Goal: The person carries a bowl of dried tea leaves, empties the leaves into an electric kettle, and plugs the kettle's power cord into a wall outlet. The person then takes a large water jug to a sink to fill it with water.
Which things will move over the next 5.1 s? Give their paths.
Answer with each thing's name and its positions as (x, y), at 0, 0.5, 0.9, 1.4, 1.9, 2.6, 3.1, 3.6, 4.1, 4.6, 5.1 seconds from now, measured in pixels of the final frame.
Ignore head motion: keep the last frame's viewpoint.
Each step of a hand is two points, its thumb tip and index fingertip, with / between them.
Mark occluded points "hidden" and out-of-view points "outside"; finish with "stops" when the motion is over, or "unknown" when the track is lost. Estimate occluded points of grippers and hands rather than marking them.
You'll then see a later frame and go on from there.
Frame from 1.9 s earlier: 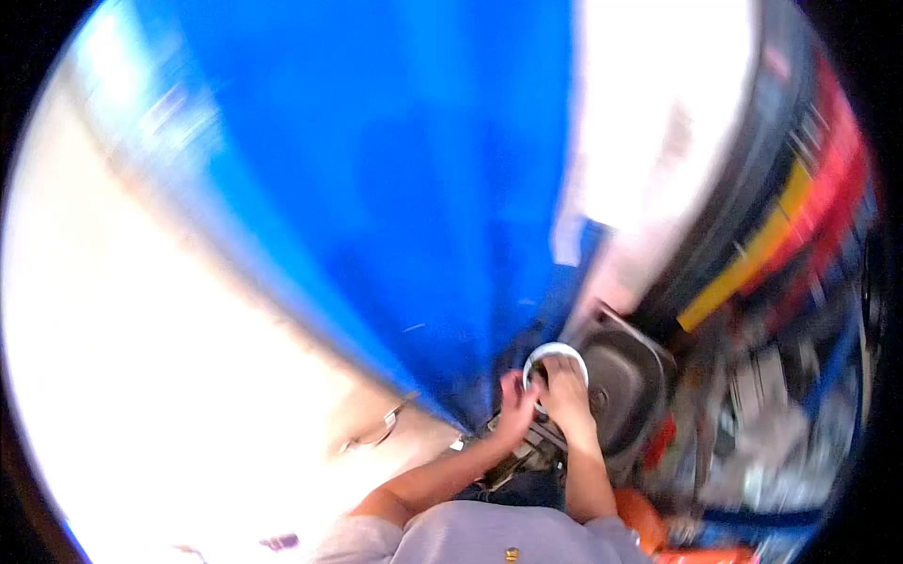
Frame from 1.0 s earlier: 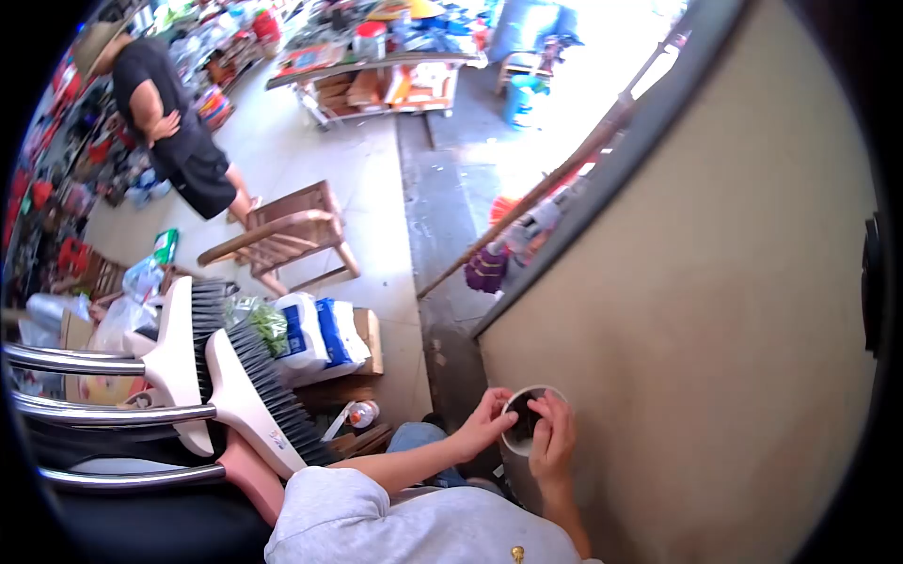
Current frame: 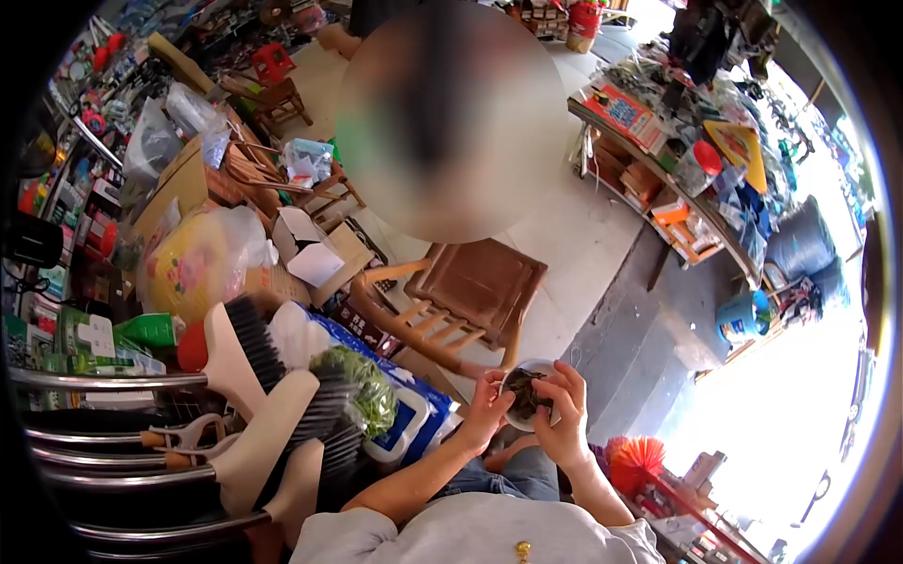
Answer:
white bowl: (531, 395) (555, 220) (581, 196) (590, 114) (550, 58) (495, 29) (440, 9) (367, 9) (312, 17) (280, 13) (280, 8)
tea leaves: (525, 392) (552, 221) (579, 196) (589, 115) (548, 58) (495, 29) (439, 9) (367, 10) (312, 17) (280, 13) (280, 8)
left hand: (510, 392)/(504, 376) (539, 238)/(526, 235) (567, 195)/(559, 195) (577, 113)/(572, 117) (540, 58)/(533, 62) (486, 26)/(482, 32) (433, 8)/(430, 14) (362, 10)/(359, 16) (309, 15)/(306, 20) (276, 13)/(274, 16) (275, 8)/(276, 10)
right hand: (549, 403)/(538, 384) (579, 211)/(573, 200) (684, 148)/(685, 160) (661, 185)/(659, 189) (584, 84)/(591, 89) (553, 108)/(555, 114) (513, 44)/(515, 55) (457, 25)/(460, 28) (355, 19)/(356, 22) (341, 22)/(343, 23) (314, 6)/(315, 8)

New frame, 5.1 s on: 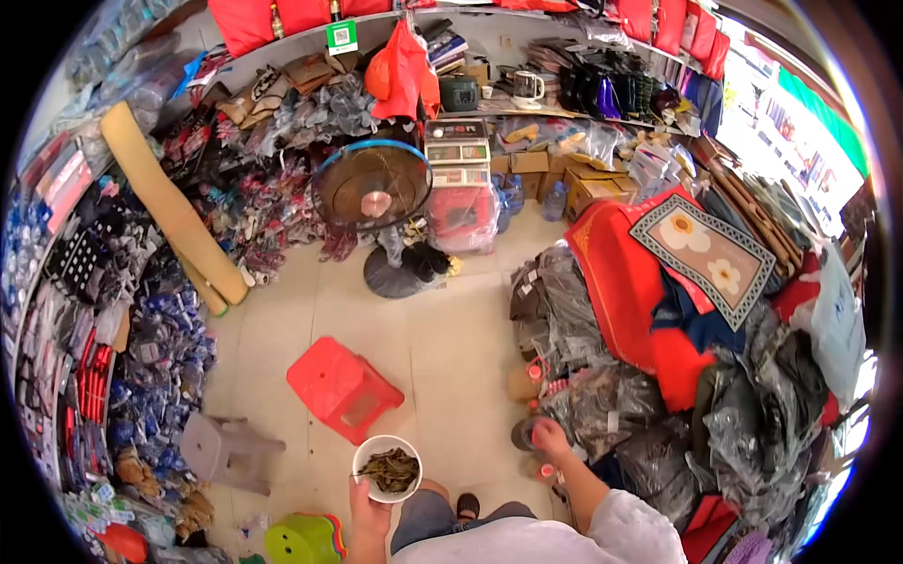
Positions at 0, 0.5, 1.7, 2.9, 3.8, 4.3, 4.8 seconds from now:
white bowl: (387, 468) (422, 189) (506, 75) (526, 66) (523, 61) (520, 59) (515, 60)
tea leaves: (389, 470) (418, 264) (494, 125) (508, 109) (515, 85) stops
round kettle lid: (528, 76) (528, 76) (528, 76) (572, 63) stops
left hand: (363, 481)/(364, 464) (404, 217)/(404, 215) (494, 91)/(489, 95) (515, 79)/(510, 84) (517, 62)/(513, 65) (518, 56)/(513, 59) (516, 58)/(508, 58)
right hand: (538, 429)/(535, 427) (538, 384)/(540, 388) (531, 69)/(531, 68) (581, 58)/(573, 59) (540, 59)/(538, 56) (521, 63)/(515, 58) (525, 68)/(520, 65)

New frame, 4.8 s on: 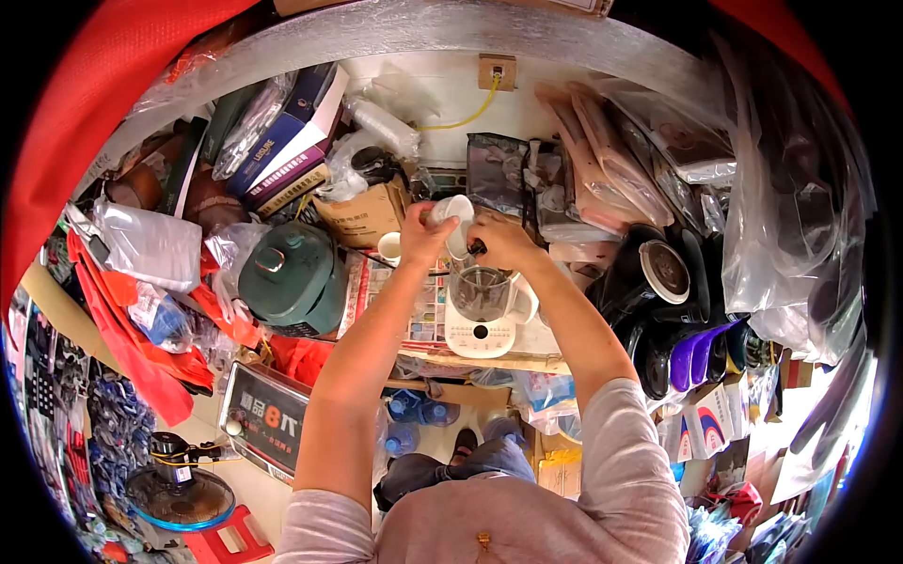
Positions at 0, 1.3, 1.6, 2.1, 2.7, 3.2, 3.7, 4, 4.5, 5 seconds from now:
white bowl: (451, 224) (317, 361) (270, 450) (258, 456) (277, 458) stops
tea leaves: (477, 248) (482, 292) stops
black power cord plug: hidden hidden hidden hidden hidden (501, 168) (504, 153) (483, 137) (451, 105) (488, 96)
left hand: (455, 221)/(434, 207) (300, 362)/(301, 358) (263, 451)/(269, 448) (252, 459)/(257, 456) (267, 466)/(269, 465) (300, 520)/(301, 520) (341, 508)/(341, 509) (343, 495)/(344, 496) (354, 497)/(356, 499) (355, 481)/(356, 486)
right hand: (482, 261)/(471, 240) (499, 260)/(490, 253) (472, 273)/(467, 269) (424, 441)/(413, 431) (478, 229)/(483, 225) (527, 181)/(532, 172) (526, 159)/(532, 155) (521, 130)/(513, 133) (499, 100)/(484, 106) (507, 92)/(502, 112)

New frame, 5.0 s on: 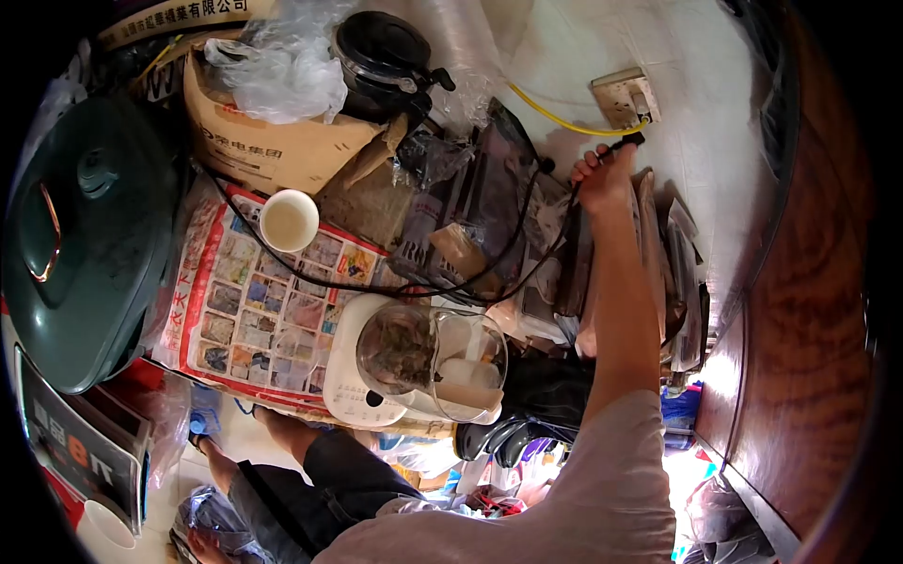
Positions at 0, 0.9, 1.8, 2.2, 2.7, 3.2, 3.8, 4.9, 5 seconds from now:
black power cord plug: (632, 140) (629, 120) (619, 110) stops
blue jug cap: (326, 435) (326, 435) (326, 435) (326, 435) (326, 435) (326, 435) (326, 435) (332, 449) (340, 468)
left hand: (193, 528)/(192, 526) (213, 533)/(209, 538) (208, 533)/(205, 529) (205, 534)/(202, 530) (181, 543)/(180, 539) outside (237, 552)/(236, 548) (329, 465)/(332, 454) (334, 464)/(334, 448)
right hand: (634, 144)/(603, 153) (623, 125)/(595, 134) (620, 112)/(585, 125) (630, 285)/(618, 267) (391, 451)/(406, 427) (379, 458)/(389, 435) (325, 449)/(335, 447) (338, 458)/(340, 449) (344, 474)/(348, 464)

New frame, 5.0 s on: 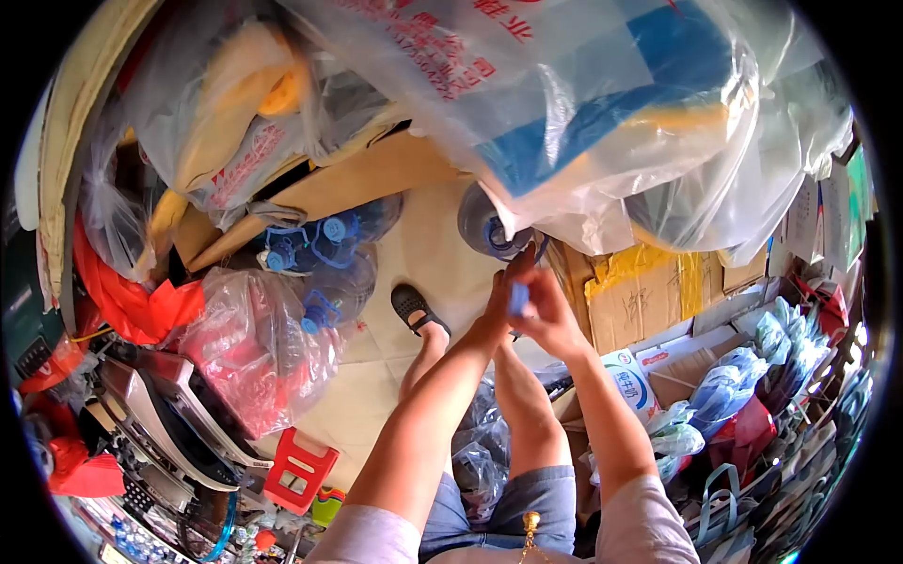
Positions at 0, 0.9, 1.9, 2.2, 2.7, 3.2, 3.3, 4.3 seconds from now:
large clear water jug: (491, 221) (451, 388) hidden hidden hidden hidden hidden hidden
blue jug cap: (518, 299) (568, 486) hidden hidden hidden hidden hidden hidden
left hand: (540, 287)/(532, 254) (478, 547)/(455, 529) unknown
right hand: (517, 316)/(518, 285) (565, 468)/(563, 444) unknown

